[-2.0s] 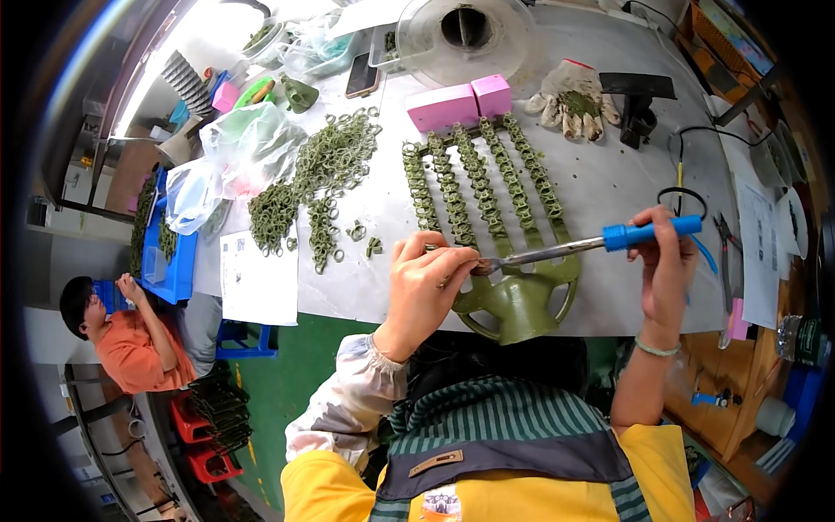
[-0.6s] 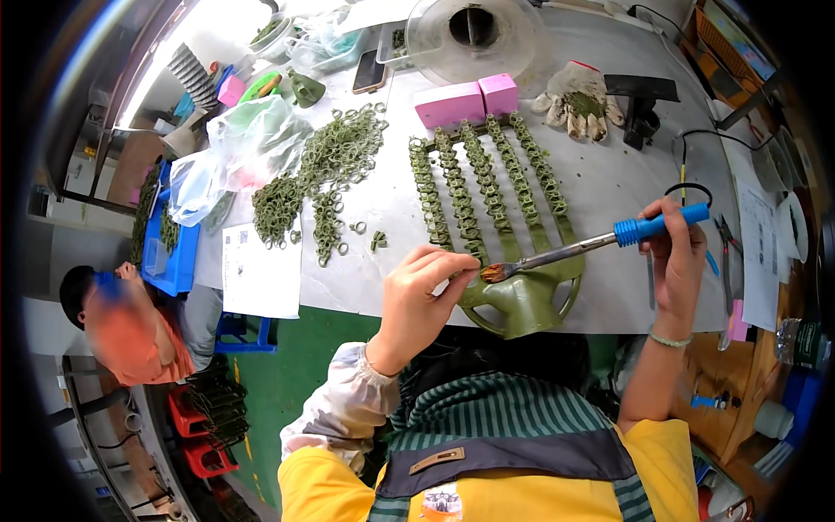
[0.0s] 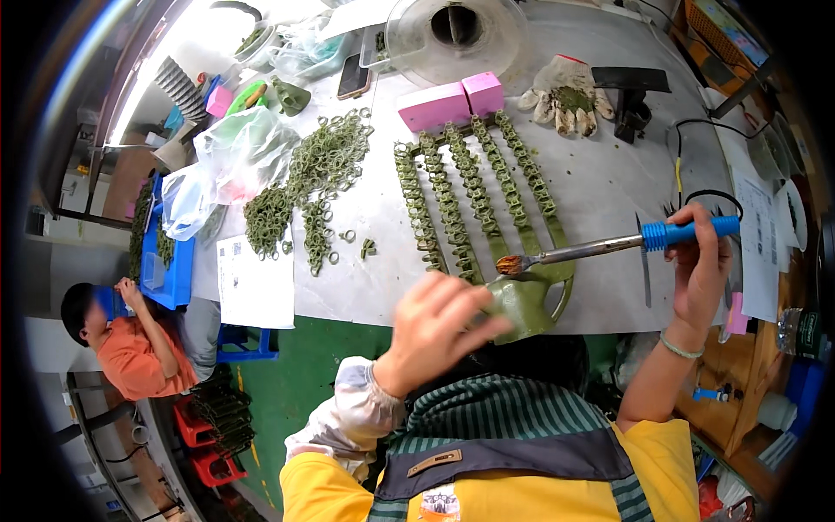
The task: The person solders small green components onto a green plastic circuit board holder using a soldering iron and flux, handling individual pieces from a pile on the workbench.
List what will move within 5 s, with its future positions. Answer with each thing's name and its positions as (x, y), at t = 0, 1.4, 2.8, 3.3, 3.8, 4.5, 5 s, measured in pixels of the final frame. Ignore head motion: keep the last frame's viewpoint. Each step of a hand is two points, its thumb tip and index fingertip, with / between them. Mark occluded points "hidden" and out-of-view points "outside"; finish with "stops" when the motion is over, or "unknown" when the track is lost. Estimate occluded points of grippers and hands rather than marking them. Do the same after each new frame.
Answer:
small green ring: (348, 236) (487, 242) hidden hidden hidden hidden hidden
small green ring: (333, 257) (333, 257) (424, 245) (496, 252) hidden hidden hidden
left hand: (500, 321)/(488, 297) (481, 241)/(485, 231) (418, 247)/(419, 233) (489, 253)/(491, 242) (326, 234)/(330, 223) (487, 264)/(491, 252) (459, 250)/(459, 238)
right hand: (701, 212)/(683, 218) (685, 209)/(669, 214) (700, 217)/(683, 224) (682, 208)/(664, 215) (705, 223)/(690, 229) (684, 204)/(669, 211) (711, 216)/(695, 219)

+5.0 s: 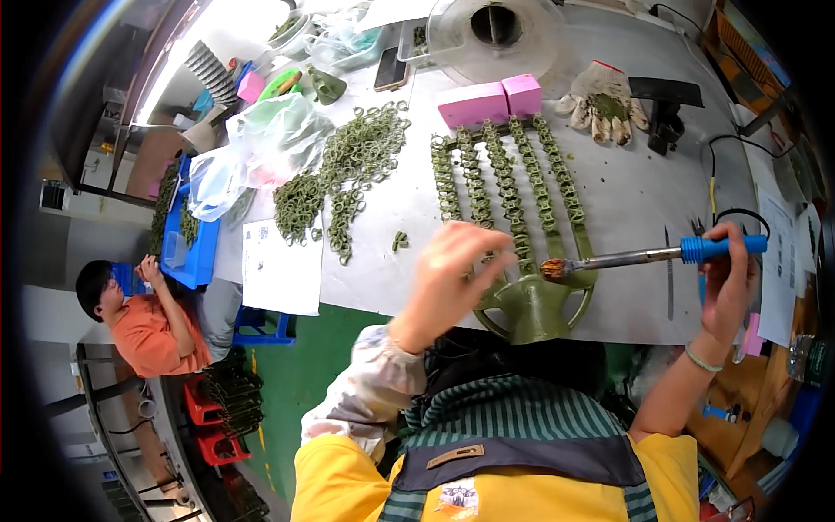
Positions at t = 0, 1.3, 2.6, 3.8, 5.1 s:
soldering iron with blue handle: (659, 254) (671, 260) (671, 260) (676, 249) (670, 253)
small green ring: hidden hidden (370, 234) (559, 248) hidden
small green ring: hidden (382, 248) (382, 248) (382, 248) (558, 257)
left hand: (489, 250)/(491, 237) (389, 221)/(383, 211) (376, 232)/(373, 222) (552, 248)/(556, 239) (546, 259)/(551, 248)
right hand: (735, 233)/(720, 235) (753, 247)/(736, 249) (751, 249)/(736, 248) (745, 230)/(729, 235) (740, 232)/(725, 238)

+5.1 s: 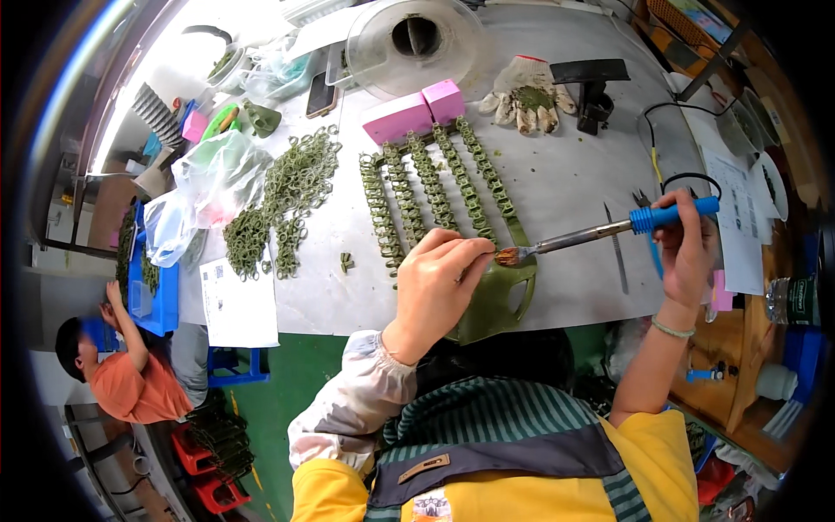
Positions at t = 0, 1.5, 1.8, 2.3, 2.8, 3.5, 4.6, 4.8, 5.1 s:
soldering iron with blue handle: (612, 228) (638, 237) (642, 229) (622, 207) (642, 226) (643, 232) (634, 219) (647, 231) (642, 235)
small green ring: hidden (302, 251) (392, 230) (523, 222) hidden hidden hidden hidden hidden
small green ring: hidden hidden hidden hidden hidden (304, 252) (522, 235) hidden hidden
left hand: (483, 256)/(486, 244) (302, 258)/(296, 259) (382, 239)/(383, 225) (515, 226)/(521, 216) (418, 194)/(420, 182) (303, 248)/(298, 247) (517, 237)/(520, 226) (430, 200)/(426, 189) (303, 248)/(299, 238)
right hand: (683, 194)/(668, 203) (717, 210)/(699, 216) (717, 206)/(698, 212) (686, 183)/(672, 191) (718, 203)/(702, 206) (723, 208)/(705, 214) (702, 192)/(687, 198) (722, 206)/(705, 209) (719, 209)/(703, 214)

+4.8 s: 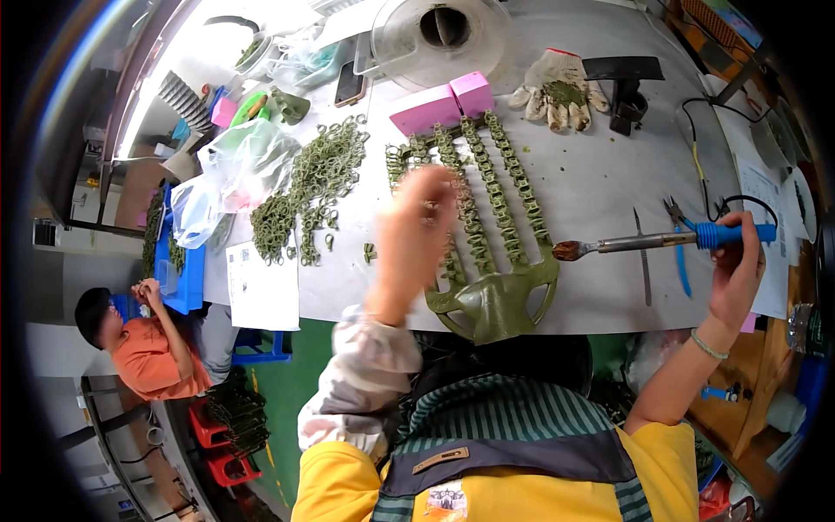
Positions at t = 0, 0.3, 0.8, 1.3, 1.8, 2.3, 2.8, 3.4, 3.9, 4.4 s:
soldering iron with blue handle: (671, 239) (665, 243) (669, 240) (655, 229) (685, 235) (696, 222) (704, 204) (699, 189) (679, 172) (644, 160)
green five-bar holder frame: (474, 227) (474, 227) (474, 227) (474, 227) (474, 227) (457, 238) (437, 199) (466, 186) (471, 194) (471, 194)
left hand: (447, 198)/(443, 186) (323, 240)/(319, 230) (456, 247)/(461, 231) (541, 248)/(544, 236) (377, 311)/(367, 283) (409, 331)/(409, 282) (525, 331)/(502, 265) (549, 271)/(526, 234) (329, 221)/(322, 219) (350, 190)/(349, 177)
right hand: (748, 218)/(731, 219) (746, 222)/(729, 225) (743, 217)/(724, 225) (723, 205)/(708, 214) (759, 227)/(744, 228) (770, 228)/(755, 225) (775, 232)/(762, 222) (766, 225)/(754, 213) (757, 208)/(743, 195) (737, 175)/(718, 166)

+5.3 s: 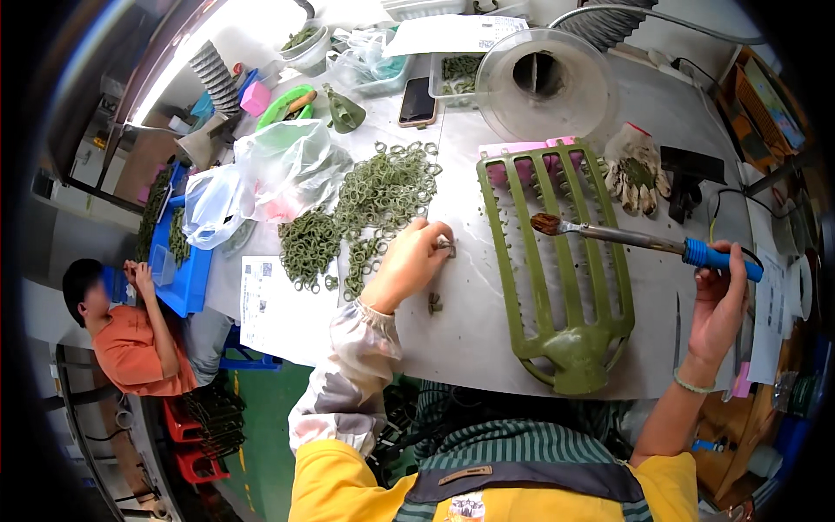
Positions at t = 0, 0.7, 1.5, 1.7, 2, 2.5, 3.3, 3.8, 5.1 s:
soldering iron with blue handle: (656, 244) (613, 197) (605, 197) (608, 212) (607, 218) (606, 219) (591, 195) (607, 218) (606, 207)
small green ring: (447, 245) (463, 188) (480, 162) stops
small green ring: hidden hidden hidden hidden hidden (433, 173) (486, 181) (481, 176) hidden
small green ring: hidden hidden hidden hidden hidden hidden hidden (426, 187) (490, 186)
left hand: (443, 252)/(444, 237) (464, 188)/(464, 175) (475, 162)/(476, 144) (421, 186)/(424, 179) (390, 187)/(395, 178) (425, 187)/(427, 172) (484, 177)/(488, 166) (421, 180)/(429, 167) (482, 186)/(487, 175)
right hand: (738, 251)/(721, 247) (688, 204)/(671, 200) (678, 199)/(660, 196) (687, 211)/(668, 209) (688, 214)/(668, 214) (689, 215)/(669, 216) (659, 196)/(643, 194) (685, 214)/(665, 217) (674, 206)/(657, 201)

